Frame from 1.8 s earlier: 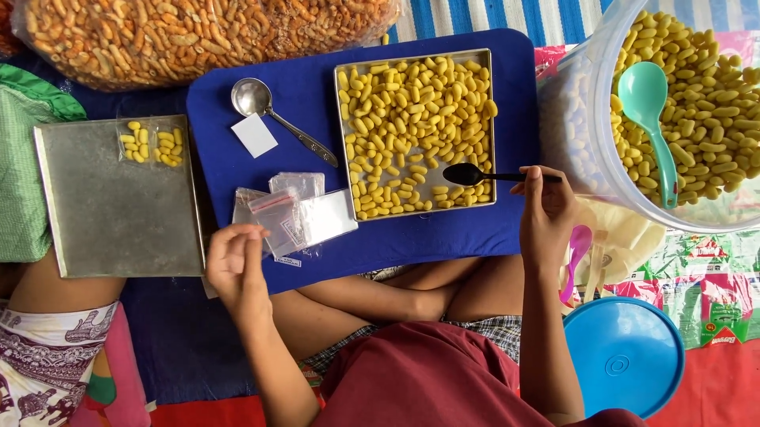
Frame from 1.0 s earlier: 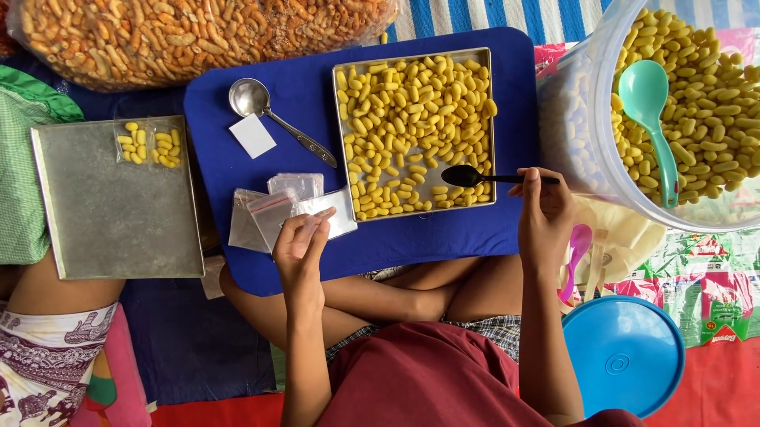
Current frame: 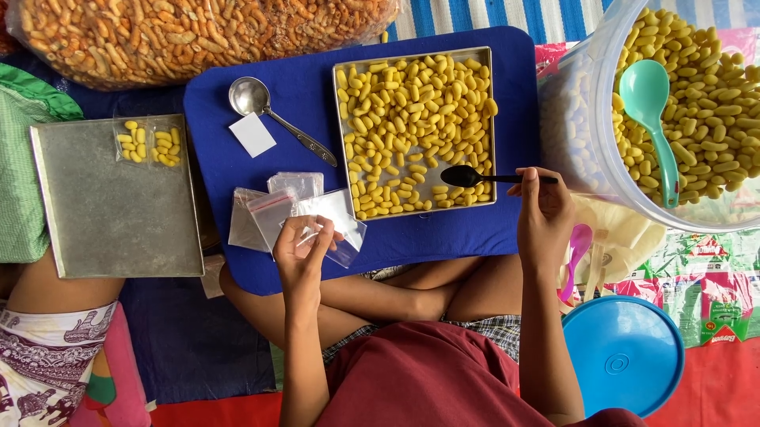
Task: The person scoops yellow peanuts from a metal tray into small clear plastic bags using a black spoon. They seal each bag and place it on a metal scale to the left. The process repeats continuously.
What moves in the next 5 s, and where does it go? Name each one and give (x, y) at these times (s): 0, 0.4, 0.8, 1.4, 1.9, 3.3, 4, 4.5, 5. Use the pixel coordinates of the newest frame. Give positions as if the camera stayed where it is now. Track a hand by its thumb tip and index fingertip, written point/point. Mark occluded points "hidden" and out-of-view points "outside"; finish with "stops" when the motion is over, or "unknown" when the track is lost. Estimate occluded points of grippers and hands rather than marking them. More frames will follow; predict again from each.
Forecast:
black plastic spoon: (490, 178) (491, 179) (491, 180) (490, 182) (487, 181) (480, 179) (424, 180) (425, 170) (474, 157)
small clear plastic bag: (332, 243) (354, 230) (339, 236) (326, 237) (319, 246) (334, 234) (344, 222) (356, 208) (385, 185)
left hand: (332, 224)/(322, 230) (338, 248)/(344, 225) (338, 240)/(334, 237) (330, 240)/(319, 234) (332, 241)/(299, 232) (352, 234)/(331, 223) (361, 230)/(339, 216) (373, 220)/(354, 206) (400, 197)/(383, 182)
right hand: (532, 167)/(517, 173) (531, 169)/(517, 175) (532, 171)/(517, 176) (531, 172)/(516, 178) (527, 171)/(513, 177) (513, 167)/(500, 174) (441, 164)/(435, 172) (450, 153)/(442, 164) (515, 135)/(503, 145)

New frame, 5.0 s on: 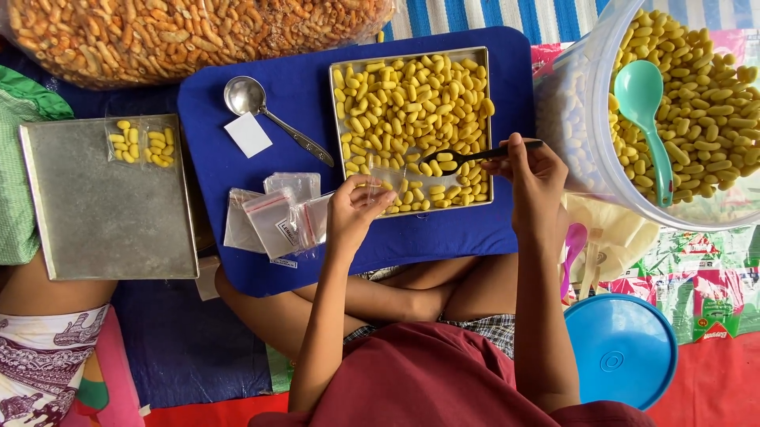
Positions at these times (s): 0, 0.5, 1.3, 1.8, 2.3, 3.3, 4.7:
black plastic spoon: (473, 157) (451, 156) (438, 177) (439, 176) (428, 184) (424, 180) (447, 166)
small clear plastic bag: (384, 185) (389, 187) (398, 193) (395, 191) (387, 199) (364, 192) (401, 195)
left hand: (399, 197)/(381, 183) (409, 197)/(397, 177) (417, 198)/(410, 179) (408, 199)/(403, 172) (402, 203)/(397, 181) (366, 198)/(360, 177) (420, 210)/(409, 182)
right hand: (514, 134)/(502, 145) (476, 134)/(468, 142) (444, 168)/(446, 175) (454, 162)/(451, 168) (439, 172)/(437, 174) (443, 164)/(434, 173) (477, 139)/(468, 147)

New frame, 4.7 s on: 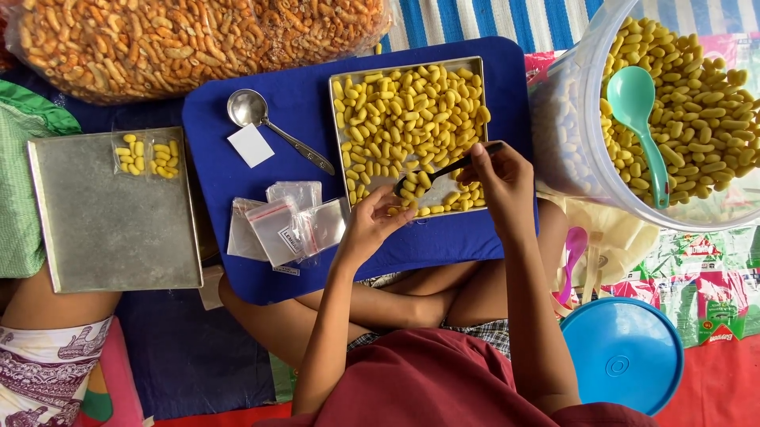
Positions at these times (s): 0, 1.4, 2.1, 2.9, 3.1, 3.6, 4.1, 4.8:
black plastic spoon: (444, 171) (440, 175) (453, 175) (486, 182) (497, 187) (498, 187) (494, 186) (485, 185)
small clear plastic bag: (400, 200) (401, 200) (401, 199) (320, 205) (193, 218) (84, 178) (94, 150) (99, 143)
left hand: (419, 215)/(408, 187) (419, 214)/(411, 204) (415, 213)/(407, 194) (328, 214)/(315, 194) (205, 221)/(178, 206) (90, 178)/(73, 168) (99, 154)/(83, 138) (200, 208)/(192, 204)
right hand: (473, 145)/(465, 153) (466, 161)/(464, 140) (486, 168)/(483, 157) (540, 179)/(529, 177) (554, 186)/(546, 183) (550, 186)/(543, 185) (541, 183)/(534, 183) (529, 180)/(520, 180)

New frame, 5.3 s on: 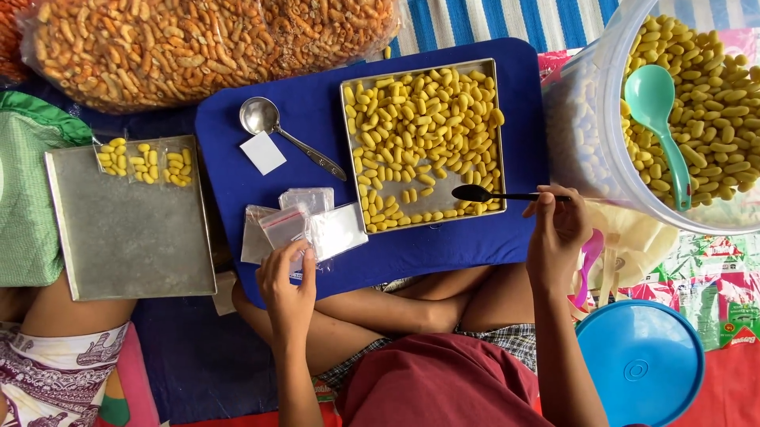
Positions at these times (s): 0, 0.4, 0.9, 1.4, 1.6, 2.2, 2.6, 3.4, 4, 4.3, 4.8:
small clear plastic bag: hidden hidden hidden hidden (296, 240) (286, 232) (259, 228) (270, 233) (272, 237) (283, 234) (284, 235)
left hand: (309, 253)/(308, 243) (301, 252)/(305, 242) (317, 254)/(310, 246) (305, 251)/(308, 244) (315, 246)/(312, 242) (301, 228)/(294, 224) (242, 236)/(229, 226) (282, 235)/(236, 226) (282, 237)/(274, 243) (286, 244)/(279, 256) (282, 245)/(274, 245)

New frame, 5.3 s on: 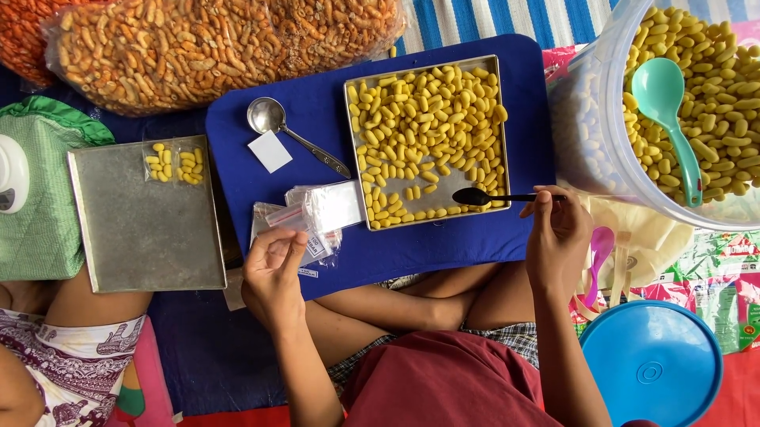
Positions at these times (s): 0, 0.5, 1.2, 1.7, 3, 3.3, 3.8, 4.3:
black plastic spoon: (502, 198) (499, 197) (497, 196) (494, 196) (428, 187) (415, 188) (444, 173) (463, 170)
small clear plastic bag: (298, 241) (317, 242) (337, 240) (339, 241) (351, 233) (361, 222) (373, 211) (389, 204)
left hand: (307, 234)/(292, 234) (337, 232)/(314, 229) (349, 234)/(339, 223) (354, 237)/(338, 220) (371, 236)/(347, 208) (378, 230)/(357, 200) (389, 220)/(370, 188) (403, 214)/(386, 184)
right hand: (545, 187)/(533, 189) (542, 187)/(531, 188) (539, 188)/(531, 188) (534, 188)/(526, 189) (447, 169)/(444, 176) (434, 166)/(431, 172) (474, 150)/(469, 153) (501, 139)/(497, 142)

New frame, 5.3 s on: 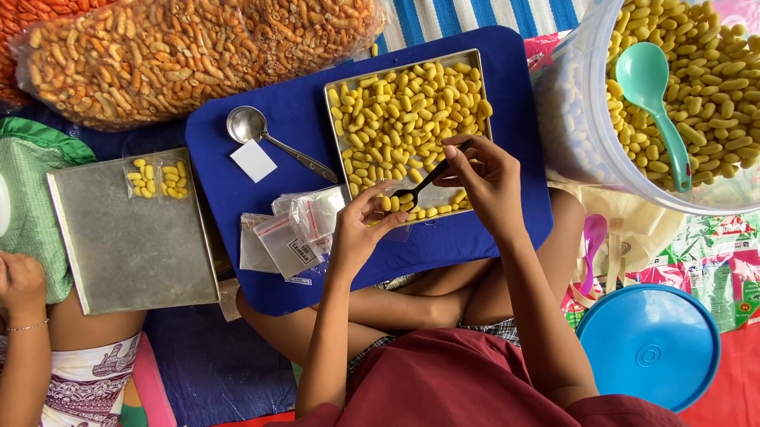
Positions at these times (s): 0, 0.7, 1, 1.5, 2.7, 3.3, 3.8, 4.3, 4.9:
black plastic spoon: (430, 178) (423, 187) (428, 187) (482, 169) (427, 185) (461, 160) (442, 159) (436, 168) (425, 183)
small clear plastic bag: (393, 210) (392, 206) (395, 207) (382, 205) (365, 207) (382, 201) (392, 210) stops
left hand: (409, 216)/(391, 184) (417, 206)/(406, 177) (420, 208)/(414, 186) (390, 212)/(384, 184) (373, 218)/(362, 189) (393, 213)/(385, 190) (408, 224)/(398, 194) (410, 220)/(396, 186) (408, 212)/(401, 190)
right hand: (443, 148)/(442, 140) (435, 175)/(434, 158) (447, 175)/(443, 158) (522, 152)/(515, 144) (449, 160)/(446, 159) (496, 130)/(493, 129) (475, 125)/(470, 122) (457, 138)/(453, 131) (442, 162)/(439, 147)

